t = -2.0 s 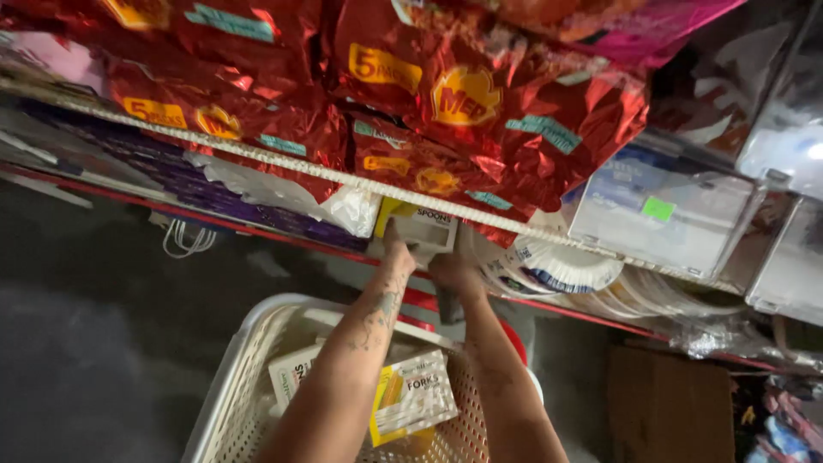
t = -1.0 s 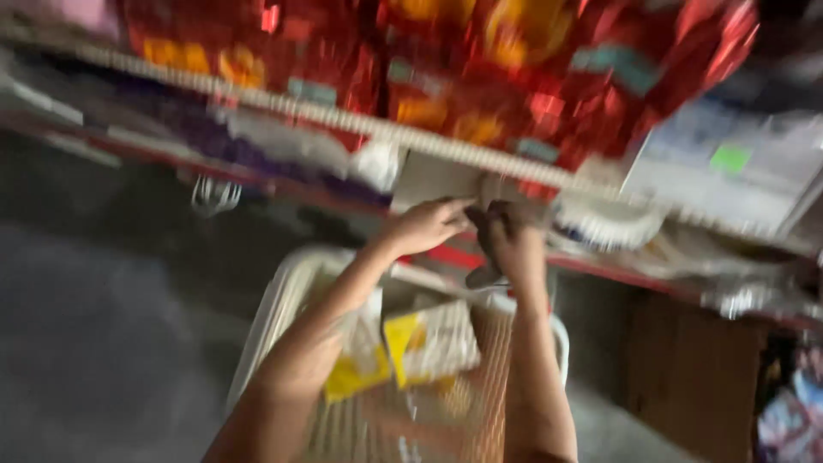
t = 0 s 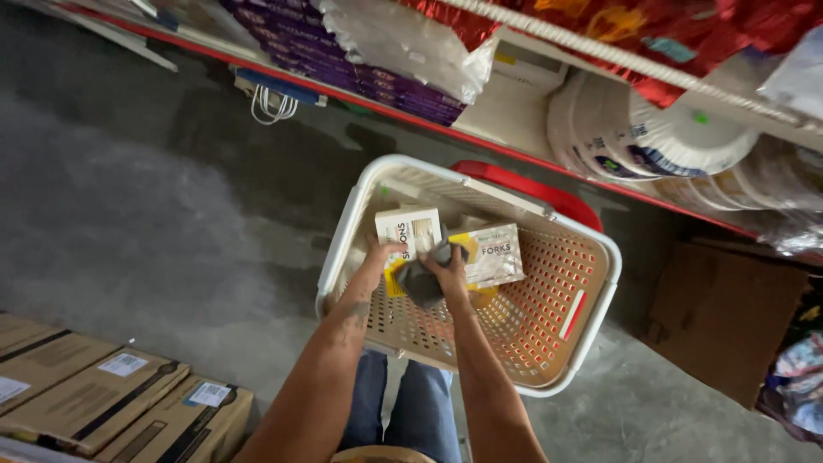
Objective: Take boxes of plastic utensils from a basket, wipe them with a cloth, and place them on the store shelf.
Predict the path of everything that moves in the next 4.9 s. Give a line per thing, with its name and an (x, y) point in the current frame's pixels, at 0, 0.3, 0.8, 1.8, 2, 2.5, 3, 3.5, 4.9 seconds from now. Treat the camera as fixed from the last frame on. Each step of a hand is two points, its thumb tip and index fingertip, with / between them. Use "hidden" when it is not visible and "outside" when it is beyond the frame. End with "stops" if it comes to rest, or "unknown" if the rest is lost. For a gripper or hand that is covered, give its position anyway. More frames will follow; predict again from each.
white and yellow spoons box: (410, 247) (454, 272) (516, 215) (527, 205) (515, 203) (517, 203) (518, 207) (495, 226) (567, 180)
gray cloth: (426, 277) (471, 310) (498, 311) (563, 242) (727, 201) (695, 219) (661, 295) (563, 363) (643, 295)
left hand: (409, 247)/(375, 235) (444, 274)/(411, 239) (476, 283)/(431, 228) (497, 246)/(412, 175) (509, 239)/(400, 158) (499, 233)/(413, 160) (434, 202)/(423, 146) (558, 207)/(496, 108) (566, 263)/(455, 133)
right hand: (416, 258)/(441, 245) (467, 287)/(497, 266) (537, 279)/(524, 269) (488, 277)/(519, 242) (616, 240)/(692, 198) (570, 256)/(658, 214) (702, 196)/(640, 221) (609, 354)/(630, 247) (739, 268)/(736, 236)

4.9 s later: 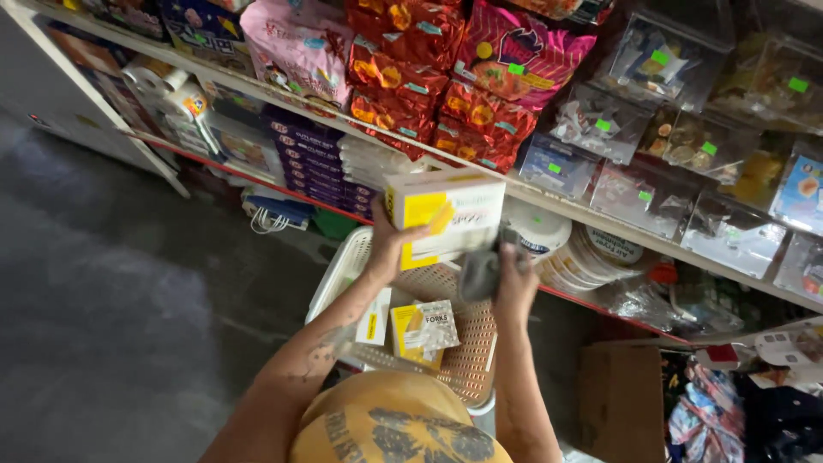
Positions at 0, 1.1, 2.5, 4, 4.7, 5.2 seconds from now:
white and yellow spoons box: (446, 219) (427, 243) (425, 257) (432, 239) (425, 253) (434, 268)
gray cloth: (486, 269) (467, 227) (448, 254) (493, 256) (472, 231) (489, 229)
left hand: (439, 231)/(399, 194) (434, 252)/(402, 212) (437, 261)/(410, 226) (381, 228)/(394, 226) (420, 235)/(394, 240) (436, 268)/(406, 229)
right hand: (508, 241)/(518, 242) (470, 219)/(474, 202) (447, 219)/(451, 221) (492, 240)/(493, 226) (468, 235)/(473, 228) (492, 218)/(500, 207)

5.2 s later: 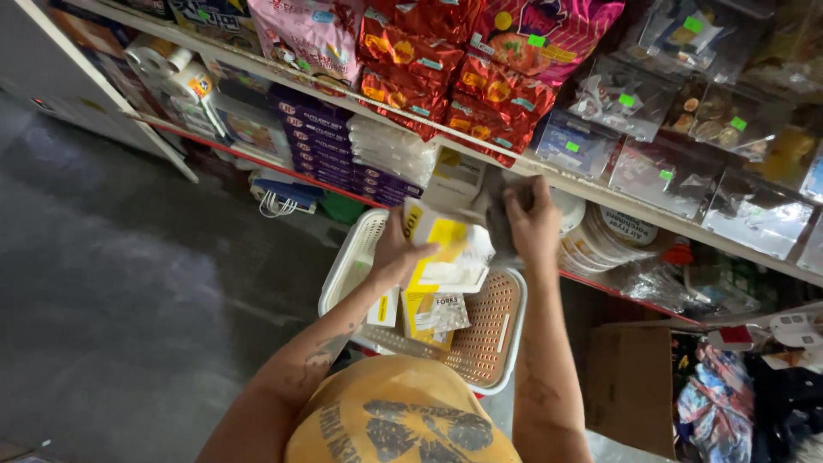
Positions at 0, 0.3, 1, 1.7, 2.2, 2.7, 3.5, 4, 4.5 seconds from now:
white and yellow spoons box: (446, 250) (440, 245) (432, 226) (437, 214) (441, 216) (454, 206) (452, 201) (510, 189) (479, 187)
gray cloth: (503, 208) (467, 236) (456, 224) (479, 202) (506, 250) (489, 244) (479, 248) (506, 264) (561, 215)
left hand: (448, 249)/(417, 210) (454, 277)/(433, 211) (446, 259)/(420, 197) (430, 203)/(387, 183) (400, 196)/(378, 179) (431, 169)/(432, 166) (417, 199)/(440, 201) (455, 197)/(422, 167) (472, 229)/(431, 156)
right hand: (506, 196)/(514, 185) (451, 210)/(458, 196) (461, 195)/(466, 187) (463, 212)/(485, 188) (489, 225)/(496, 200) (504, 222)/(523, 207) (481, 229)/(496, 208) (547, 211)/(548, 201) (566, 200)/(595, 195)

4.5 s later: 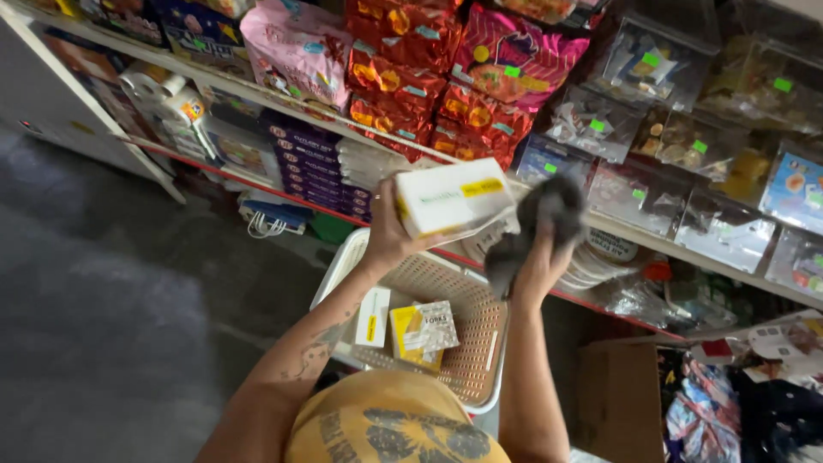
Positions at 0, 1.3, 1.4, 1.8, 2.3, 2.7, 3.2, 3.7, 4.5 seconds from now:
white and yellow spoons box: (455, 206) (444, 234) (437, 228) (438, 221) (449, 216) (434, 258) (445, 250) (456, 197) (459, 202)
gray cloth: (534, 231) (513, 213) (484, 208) (505, 226) (512, 241) (492, 267) (456, 330) (461, 254) (459, 235)
left hand: (450, 245)/(410, 177) (436, 219)/(402, 196) (426, 211)/(395, 198) (396, 194)/(399, 203) (422, 212)/(409, 198) (397, 248)/(391, 248) (407, 267)/(411, 257) (439, 209)/(429, 230) (454, 201)/(441, 210)
right hand: (537, 217)/(564, 212) (477, 222)/(516, 213) (463, 225)/(490, 209) (497, 218)/(517, 209) (503, 237)/(518, 226) (483, 252)/(500, 237) (476, 290)/(460, 296) (476, 216)/(475, 230) (472, 211)/(477, 219)

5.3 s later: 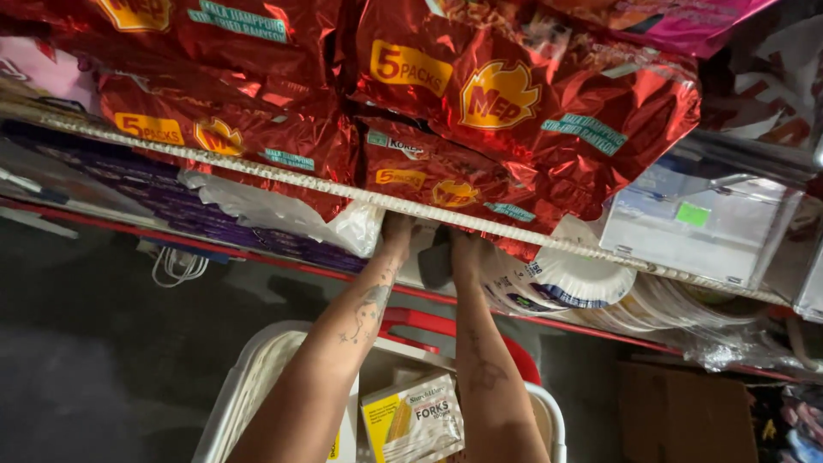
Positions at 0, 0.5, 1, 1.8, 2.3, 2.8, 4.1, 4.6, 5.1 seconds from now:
white and yellow spoons box: (345, 424) (345, 424) (345, 424) (342, 379) outside (291, 454) outside outside outside
gray cloth: (436, 261) (437, 261) (417, 402) (351, 387) outside (471, 374) outside outside outside
left hand: (426, 207)/(405, 205) (438, 218)/(429, 211) (377, 376)/(382, 374) (340, 387)/(338, 390) outside/(299, 402) (236, 392)/(229, 301) outside/(293, 361) outside/(338, 458) outside/(235, 446)
right hand: (448, 224)/(456, 232) (446, 230)/(452, 229) (420, 384)/(430, 363) (339, 388)/(361, 346) outside/(293, 407) (490, 335)/(537, 300) outside outside/(563, 457) outside

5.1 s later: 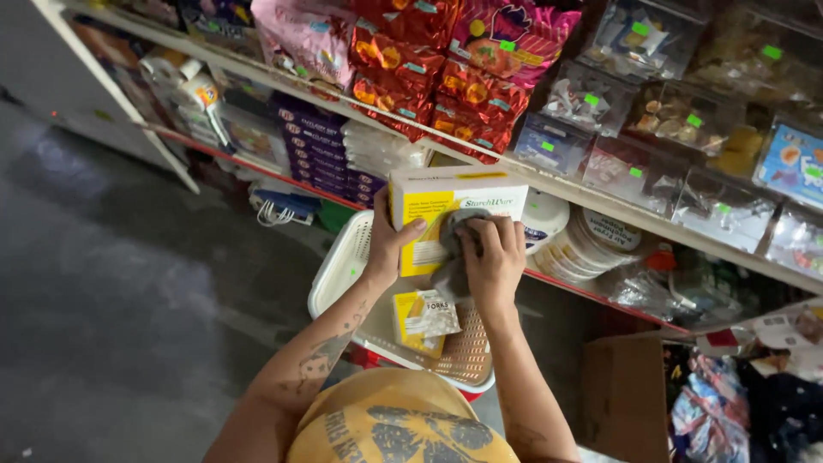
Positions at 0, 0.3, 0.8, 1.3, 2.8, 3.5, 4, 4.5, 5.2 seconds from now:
white and yellow spoons box: (457, 220) (427, 201) (426, 184) (445, 198) (436, 210) (441, 230) (431, 216) (413, 205) (454, 211)
gray cloth: (458, 247) (471, 228) (469, 204) (512, 215) (479, 201) (473, 211) (468, 218) (425, 186) (487, 260)
left hand: (431, 223)/(400, 188) (400, 195)/(375, 171) (386, 175)/(392, 182) (400, 187)/(413, 199) (416, 241)/(414, 170) (412, 215)/(406, 180) (426, 155)/(431, 207) (410, 158)/(409, 174) (424, 180)/(403, 155)
right hand: (454, 230)/(466, 224) (491, 201)/(495, 204) (463, 205)/(477, 189) (511, 210)/(531, 215) (475, 190)/(485, 184) (498, 220)/(482, 227) (475, 226)/(471, 200) (418, 205)/(428, 168) (474, 223)/(497, 213)

